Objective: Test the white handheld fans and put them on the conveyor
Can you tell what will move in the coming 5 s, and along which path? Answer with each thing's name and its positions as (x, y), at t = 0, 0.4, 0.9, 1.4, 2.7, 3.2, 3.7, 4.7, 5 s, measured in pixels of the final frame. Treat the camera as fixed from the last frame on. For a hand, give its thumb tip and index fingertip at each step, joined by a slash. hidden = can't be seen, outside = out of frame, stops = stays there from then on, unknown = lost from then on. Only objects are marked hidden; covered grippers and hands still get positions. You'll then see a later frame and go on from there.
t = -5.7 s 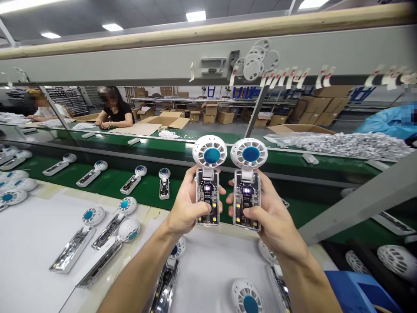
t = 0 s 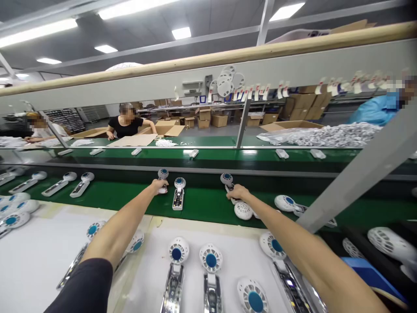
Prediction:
white handheld fan: (162, 180) (167, 161) (184, 193) (200, 184) (194, 182) (138, 218) (103, 195) (173, 194) (172, 197)
white handheld fan: (229, 186) (225, 170) (227, 197) (226, 184) (227, 184) (251, 187) (279, 190) (199, 196) (199, 196)
white handheld fan: (251, 211) (251, 211) (251, 211) (251, 211) (251, 211) (251, 211) (251, 211) (251, 211) (147, 200)
white handheld fan: hidden hidden hidden hidden hidden hidden hidden (219, 174) (232, 173)
left hand: (169, 170)/(168, 173) (171, 165)/(172, 160) (197, 203)/(185, 167) (206, 199)/(195, 170) (210, 200)/(197, 173) (183, 184)/(177, 184) (141, 172)/(133, 176) (181, 189)/(180, 187) (167, 199)/(166, 195)
right hand: (225, 189)/(229, 189) (226, 172)/(222, 174) (231, 209)/(232, 174) (226, 204)/(230, 173) (232, 201)/(235, 169) unknown

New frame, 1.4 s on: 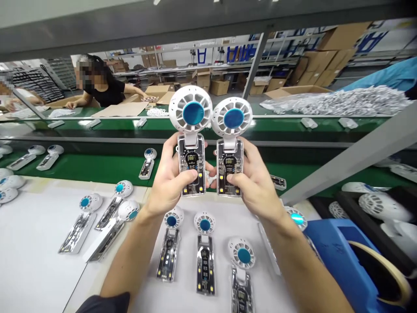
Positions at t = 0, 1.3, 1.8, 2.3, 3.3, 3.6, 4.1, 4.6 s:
white handheld fan: (191, 141) (181, 139) hidden hidden (165, 165) (161, 168) stops
white handheld fan: (231, 147) (233, 145) (272, 147) (316, 150) (192, 165) stops
white handheld fan: (244, 181) (244, 181) (244, 181) (244, 181) (244, 181) (138, 172) (135, 164) (125, 132)
white handheld fan: hidden hidden hidden hidden (217, 143) (232, 140) (234, 145) (246, 147)
left hand: (201, 169)/(188, 135) (206, 170)/(192, 139) (173, 152)/(166, 152) (100, 130)/(88, 136) (176, 161)/(175, 159) (161, 171)/(159, 168) unknown

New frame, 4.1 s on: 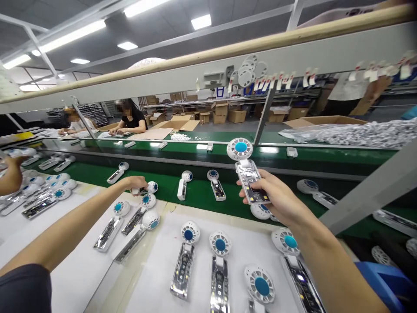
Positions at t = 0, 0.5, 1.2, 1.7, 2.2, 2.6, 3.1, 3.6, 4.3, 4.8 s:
white handheld fan: (165, 177) hidden (211, 158) (205, 158) (204, 157) (202, 158) (137, 188) (204, 180) (191, 192) (191, 192)
white handheld fan: (247, 170) hidden (234, 154) (227, 159) (227, 159) (223, 159) (229, 176) (232, 184) (208, 196) (208, 196)
white handheld fan: hidden hidden (228, 197) (228, 197) (228, 197) (228, 197) (228, 197) (228, 197) (175, 196) (160, 198)
white handheld fan: (317, 193) (317, 193) (317, 193) (317, 193) (317, 193) (317, 193) (317, 193) (317, 193) (222, 184) (227, 177)
right hand: (248, 183)/(244, 174) (250, 186)/(251, 169) (240, 187)/(246, 163) (241, 192)/(245, 164) (241, 188)/(244, 165) (239, 187)/(243, 165) unknown

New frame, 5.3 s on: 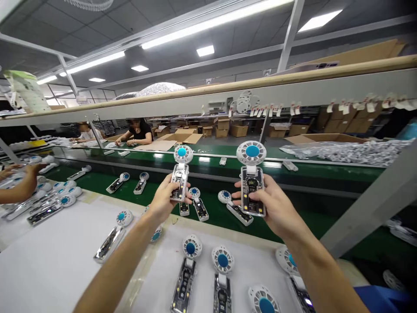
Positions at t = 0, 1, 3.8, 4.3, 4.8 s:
white handheld fan: (180, 173) (213, 179) (187, 201) stops
white handheld fan: (252, 178) (237, 181) (220, 205) stops
white handheld fan: (235, 207) hidden hidden (187, 167) (209, 181)
white handheld fan: hidden (321, 209) hidden (249, 183) (248, 187)
left hand: (180, 183)/(183, 177) (220, 198)/(210, 171) unknown
right hand: (246, 192)/(247, 178) (247, 205)/(247, 179) unknown

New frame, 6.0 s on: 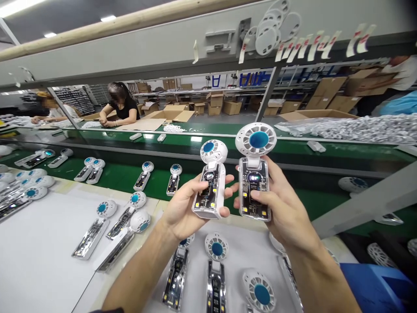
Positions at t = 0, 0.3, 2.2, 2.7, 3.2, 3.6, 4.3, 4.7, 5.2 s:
white handheld fan: (211, 178) (211, 178) (180, 179) (173, 175) (77, 188) stops
white handheld fan: (255, 171) (255, 172) (252, 194) (126, 196) stops
white handheld fan: (346, 215) (346, 215) (346, 215) (346, 215) (198, 182) (210, 173) (214, 172) stops
white handheld fan: (366, 197) (366, 197) (366, 197) (313, 189) (278, 184) (311, 170) (269, 174) (264, 174) (260, 175)
left hand: (213, 188)/(222, 173) (214, 187)/(226, 172) (189, 166)/(187, 167) (187, 177)/(181, 171) (205, 174)/(203, 175) (211, 184)/(202, 163) (221, 195)/(207, 158) (223, 196)/(209, 160) (224, 194)/(208, 158)
right hand: (247, 189)/(254, 154) (248, 188)/(254, 154) (237, 181)/(241, 182) unknown

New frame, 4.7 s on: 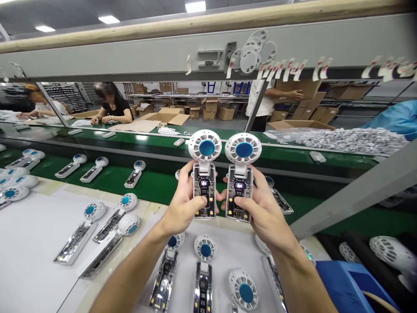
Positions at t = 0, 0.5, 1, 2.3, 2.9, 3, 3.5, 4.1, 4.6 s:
white handheld fan: hidden hidden (192, 175) (168, 184) (170, 203) stops
white handheld fan: (241, 177) (239, 176) (235, 178) hidden (236, 206) (228, 201) stops
white handheld fan: (278, 195) (278, 195) (278, 195) (278, 195) (278, 195) (210, 195) (202, 203) (222, 249) (231, 209)
white handheld fan: (166, 270) (166, 270) (166, 270) (166, 270) (166, 270) (166, 270) (173, 264) (174, 263) (155, 262)
left hand: (211, 197)/(200, 163) (212, 195)/(199, 161) (212, 194)/(200, 164) (190, 175)/(183, 175) (171, 213)/(168, 212) (171, 246)/(165, 241) (166, 275)/(165, 254) (168, 272)/(170, 257) (152, 250)/(166, 249)

